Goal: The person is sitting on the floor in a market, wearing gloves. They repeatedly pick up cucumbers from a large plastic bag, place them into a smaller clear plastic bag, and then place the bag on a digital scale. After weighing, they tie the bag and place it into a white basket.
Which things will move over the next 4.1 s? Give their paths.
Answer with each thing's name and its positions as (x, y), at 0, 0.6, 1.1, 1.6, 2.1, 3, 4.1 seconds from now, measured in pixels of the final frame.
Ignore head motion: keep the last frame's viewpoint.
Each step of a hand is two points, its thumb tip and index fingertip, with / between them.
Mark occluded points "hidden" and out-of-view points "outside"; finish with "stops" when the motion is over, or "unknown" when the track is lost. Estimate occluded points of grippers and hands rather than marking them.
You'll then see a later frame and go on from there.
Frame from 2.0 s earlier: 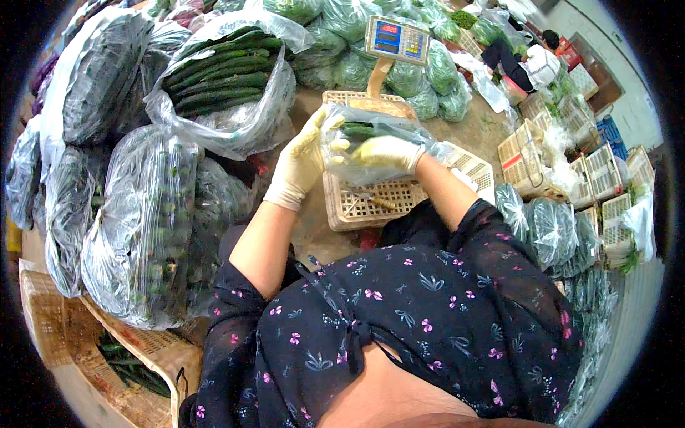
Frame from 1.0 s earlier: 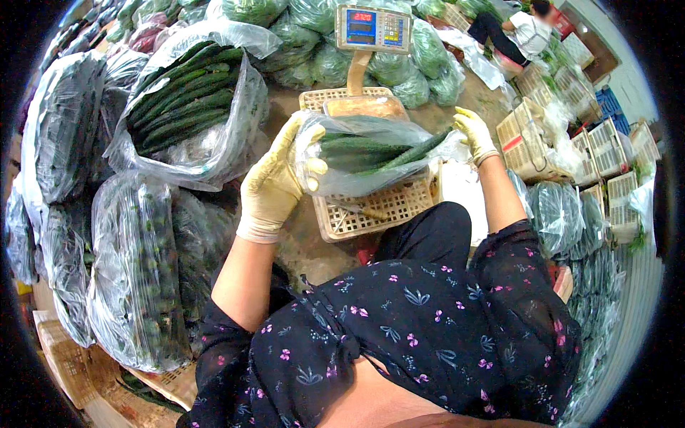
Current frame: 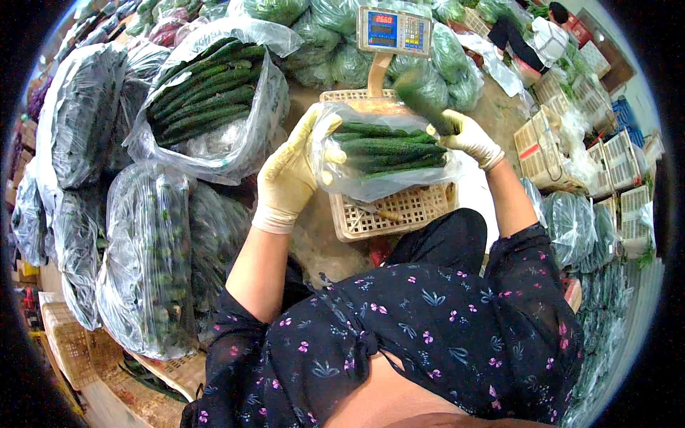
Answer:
small clear plastic bag of cucumbers: (385, 153) (386, 147) (400, 138) stops
single green cucumber: (425, 105) (378, 132) hidden hidden hidden hidden hidden
bunch of three cucumbers: hidden hidden hidden (177, 126) (175, 121) (183, 175) (211, 137)
left hand: (287, 141)/(322, 109) (304, 147)/(330, 117) (266, 151)/(259, 136) (236, 164)/(231, 148) (228, 158)/(227, 148) (212, 165)/(218, 161) (251, 153)/(254, 131)
right hand: (440, 144)/(433, 129) (414, 128)/(406, 115) (230, 122)/(230, 121) (230, 169)/(229, 162) (222, 110)/(217, 94) (233, 115)/(238, 97) (279, 169)/(287, 141)

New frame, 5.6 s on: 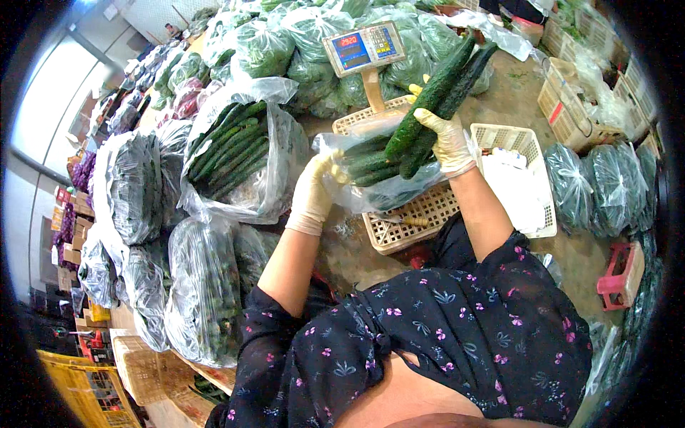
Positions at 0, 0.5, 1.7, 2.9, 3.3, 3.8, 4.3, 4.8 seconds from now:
small clear plastic bag of cucumbers: (380, 166) (368, 158) (396, 151) (407, 139) stops
bunch of three cucumbers: (439, 105) (429, 140) (391, 144) hidden hidden hidden hidden hidden
bunch of four cucumbers: hidden hidden hidden (238, 176) (238, 176) (240, 182) (218, 171) (229, 233)
left hand: (326, 154)/(335, 153) (304, 132)/(323, 110) (299, 138)/(321, 118) (258, 190)/(266, 184) (252, 200)/(265, 192) (248, 205)/(260, 195) (246, 206)/(254, 201) (237, 207)/(247, 201)
right hand: (417, 114)/(426, 82) (440, 109)/(403, 115) (456, 90)/(461, 93) (257, 157)/(256, 153) (259, 160)/(262, 143) (273, 179)/(266, 157) (259, 170)/(252, 154) (273, 223)/(246, 201)

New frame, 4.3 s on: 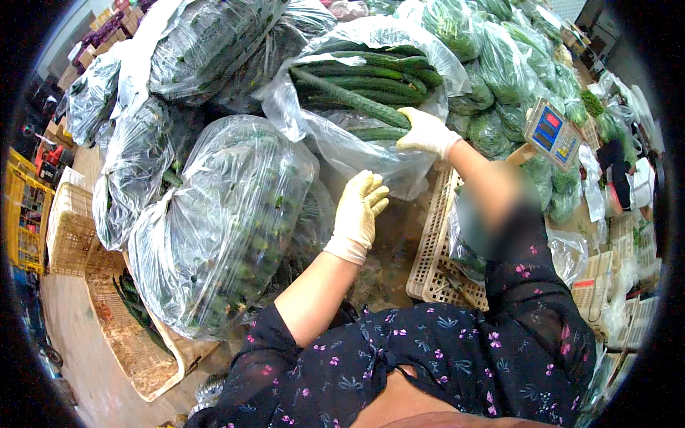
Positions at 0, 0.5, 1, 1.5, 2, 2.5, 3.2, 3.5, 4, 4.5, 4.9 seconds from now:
small clear plastic bag of cucumbers: (471, 244) (471, 244) (471, 244) (471, 244) (471, 244) (471, 244) (471, 244) (471, 244) (471, 244) (550, 281) (525, 253)
bunch of four cucumbers: (353, 100) (323, 190) (331, 187) (339, 188) (390, 179) (488, 258) (554, 304) (548, 297) (577, 322) (587, 337) (615, 328)
left hand: (366, 174)/(371, 172) (361, 169)/(374, 171) (365, 181)/(353, 176) (372, 184)/(368, 182) (397, 189)/(407, 192) (474, 300)/(472, 269) (538, 330)/(550, 294) (539, 321)/(541, 277) (540, 338)/(570, 295) (549, 272)/(539, 256) (523, 217)/(513, 211)
right hand: (401, 143)/(400, 118) (394, 226)/(380, 174) (368, 163)/(370, 136) (372, 151)/(372, 138) (404, 200)/(397, 189) (476, 307)/(485, 268) (531, 333)/(537, 300) (524, 314)/(526, 290) (555, 332)/(558, 300) (574, 335)/(582, 296) (604, 310)/(610, 282)

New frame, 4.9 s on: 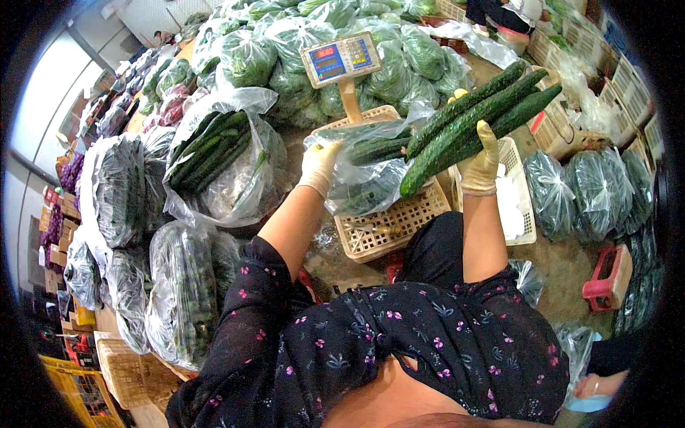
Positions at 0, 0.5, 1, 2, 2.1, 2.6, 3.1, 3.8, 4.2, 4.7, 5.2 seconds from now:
small clear plastic bag of cucumbers: (366, 163) (352, 166) (356, 172) (365, 154) (368, 151) (365, 158) (368, 163) (367, 155) (371, 155) (363, 150) (363, 150)
bunch of four cucumbers: (476, 123) (414, 102) (422, 150) (376, 227) (373, 229) (364, 151) (378, 151) (367, 139) (367, 139) (367, 139) hidden
left hand: (340, 142)/(337, 145) (277, 139)/(300, 126) (270, 157)/(300, 141) (272, 128)/(279, 123) (277, 137)/(286, 121) (274, 164)/(300, 142) (259, 133)/(281, 117) (277, 95)/(294, 98) (291, 126)/(305, 125) (239, 197)/(249, 190) (219, 205)/(228, 200)
right hand: (482, 124)/(470, 95) (416, 90)/(405, 76) (443, 120)/(394, 117) (385, 192)/(348, 200) (378, 196)/(342, 205) (382, 128)/(370, 126) (408, 177)/(409, 170) (417, 91)/(425, 94) (403, 110)/(407, 118) (299, 239)/(299, 236) (236, 160)/(239, 156)

